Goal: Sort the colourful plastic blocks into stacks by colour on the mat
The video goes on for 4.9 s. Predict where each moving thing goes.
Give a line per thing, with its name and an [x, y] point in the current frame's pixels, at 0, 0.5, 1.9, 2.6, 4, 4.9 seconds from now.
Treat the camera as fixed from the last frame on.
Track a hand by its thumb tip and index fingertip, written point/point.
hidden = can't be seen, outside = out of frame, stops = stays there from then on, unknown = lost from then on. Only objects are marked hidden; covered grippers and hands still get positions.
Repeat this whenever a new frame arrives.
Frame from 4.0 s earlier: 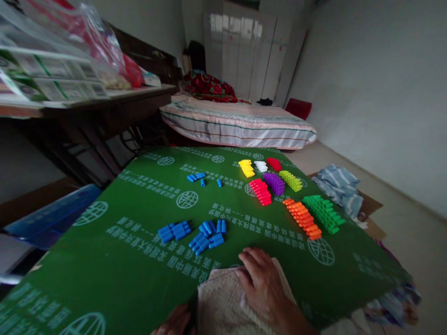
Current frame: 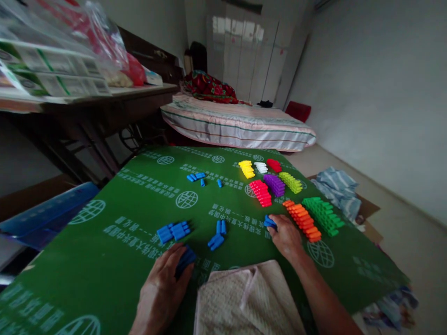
cluster of blue blocks: [186, 259] [186, 259] [190, 263] [191, 268] [190, 259] [189, 260]
blue single-peg block: [219, 183] [219, 183] [219, 183] hidden [259, 233] [277, 233]
blue single-peg block: [203, 182] [203, 182] [203, 182] [201, 190] [246, 231] [246, 231]
left hand: [190, 263]/[186, 249] [191, 262]/[186, 249] [190, 267]/[189, 253] [185, 276]/[185, 256] [192, 265]/[189, 251] [192, 263]/[188, 250]
right hand: [272, 227]/[269, 217] [276, 224]/[275, 213] [218, 258]/[214, 250] [198, 193]/[200, 187] [263, 236]/[258, 230] [277, 237]/[275, 224]

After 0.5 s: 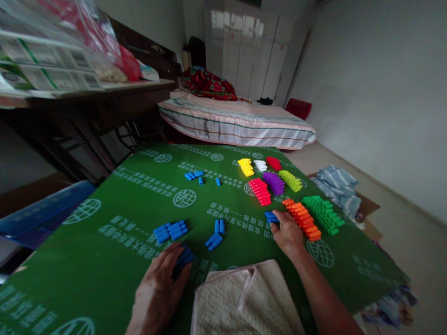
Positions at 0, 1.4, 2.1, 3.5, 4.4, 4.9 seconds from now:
blue single-peg block: [218, 181] [218, 181] hidden [258, 232] [276, 232] [276, 220]
blue single-peg block: [200, 181] [200, 181] [198, 189] [244, 230] stops
left hand: [187, 263]/[183, 249] [186, 268]/[186, 253] [182, 277]/[181, 257] [188, 266]/[185, 251] stops
right hand: [275, 223]/[273, 212] [216, 258]/[211, 250] [195, 192]/[198, 186] [261, 236]/[256, 229] [275, 236]/[273, 223] [275, 222]/[281, 206]

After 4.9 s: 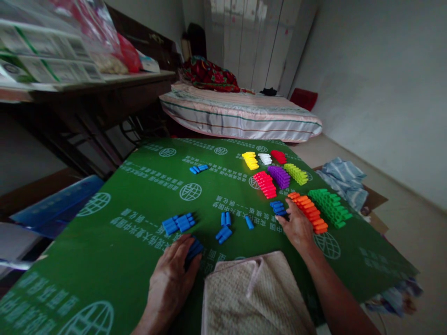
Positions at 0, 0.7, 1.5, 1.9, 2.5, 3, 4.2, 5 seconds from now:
blue single-peg block: [249, 222] [250, 225] [283, 216] stops
blue two-peg block: [226, 219] [226, 219] [226, 219] [226, 219] [234, 223] [287, 222] stops
blue two-peg block: [223, 234] [223, 234] [223, 234] [223, 234] [223, 234] [223, 234] [232, 240] [293, 231]
right hand: [280, 215]/[286, 199] [254, 231]/[241, 223] [280, 219]/[289, 203] [277, 221]/[282, 207] [240, 230]/[235, 228] [289, 227]/[291, 215] [232, 250]/[232, 246] [294, 236]/[296, 221]

